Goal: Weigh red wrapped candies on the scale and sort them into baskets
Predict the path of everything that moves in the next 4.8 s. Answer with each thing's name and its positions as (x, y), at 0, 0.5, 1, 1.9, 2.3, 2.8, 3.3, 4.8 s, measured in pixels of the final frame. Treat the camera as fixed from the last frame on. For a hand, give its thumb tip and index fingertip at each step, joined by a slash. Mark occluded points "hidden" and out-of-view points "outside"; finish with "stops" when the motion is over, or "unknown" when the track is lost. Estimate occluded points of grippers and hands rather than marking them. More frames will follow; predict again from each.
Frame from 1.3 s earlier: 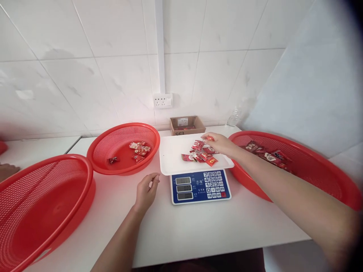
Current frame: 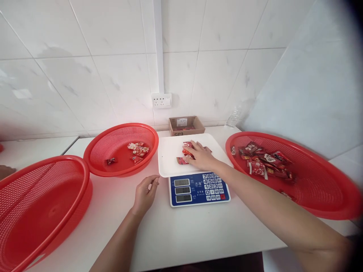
orange-red wrapped candy: (210, 162) (210, 162) (210, 162) (212, 161) (214, 159) (255, 159) hidden hidden
right hand: (183, 157)/(183, 147) (246, 164)/(246, 149) (262, 186)/(261, 174) (211, 164)/(210, 157) (215, 161)/(209, 154) (260, 156)/(253, 151) (207, 163)/(201, 157) (192, 161)/(188, 156)

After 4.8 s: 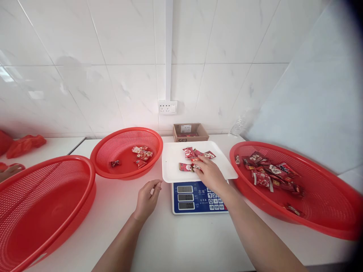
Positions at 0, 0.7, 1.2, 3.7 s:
right hand: (196, 167)/(192, 162) (184, 161)/(184, 153) (198, 156)/(196, 153) (241, 210)/(235, 206)

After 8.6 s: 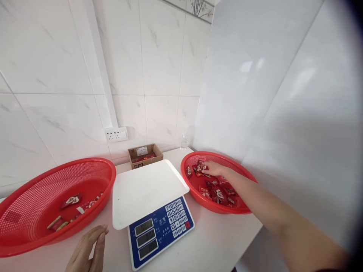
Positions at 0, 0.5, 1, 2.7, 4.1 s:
right hand: (203, 173)/(203, 169) (201, 181)/(200, 179) (214, 187)/(207, 184) unknown

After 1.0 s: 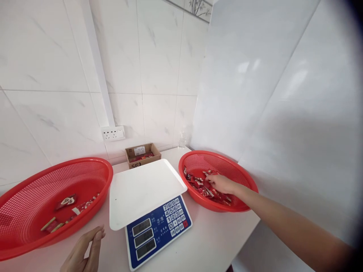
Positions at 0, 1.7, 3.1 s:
left hand: (99, 237)/(101, 231) (105, 236)/(108, 230) (103, 236)/(108, 230)

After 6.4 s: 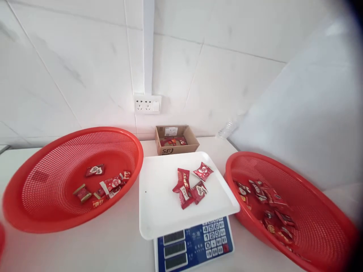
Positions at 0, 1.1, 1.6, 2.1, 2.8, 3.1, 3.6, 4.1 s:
dark red wrapped candy: hidden hidden hidden hidden hidden hidden (272, 187) (219, 182)

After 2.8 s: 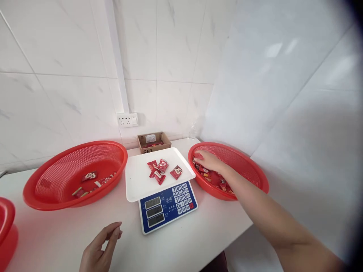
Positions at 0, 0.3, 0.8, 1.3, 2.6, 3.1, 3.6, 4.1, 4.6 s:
red and white wrapped candy: (176, 172) (176, 172) (176, 172) (176, 172) (185, 181) (175, 174) stops
dark red wrapped candy: hidden hidden (204, 155) (177, 158) (171, 168) stops
left hand: (120, 232)/(119, 226) (130, 226)/(129, 221) (140, 225)/(142, 222) (125, 238)/(128, 235) (138, 237)/(142, 236) (118, 226)/(123, 228) (121, 225)/(127, 228) (121, 227)/(127, 229) (120, 227)/(125, 225)

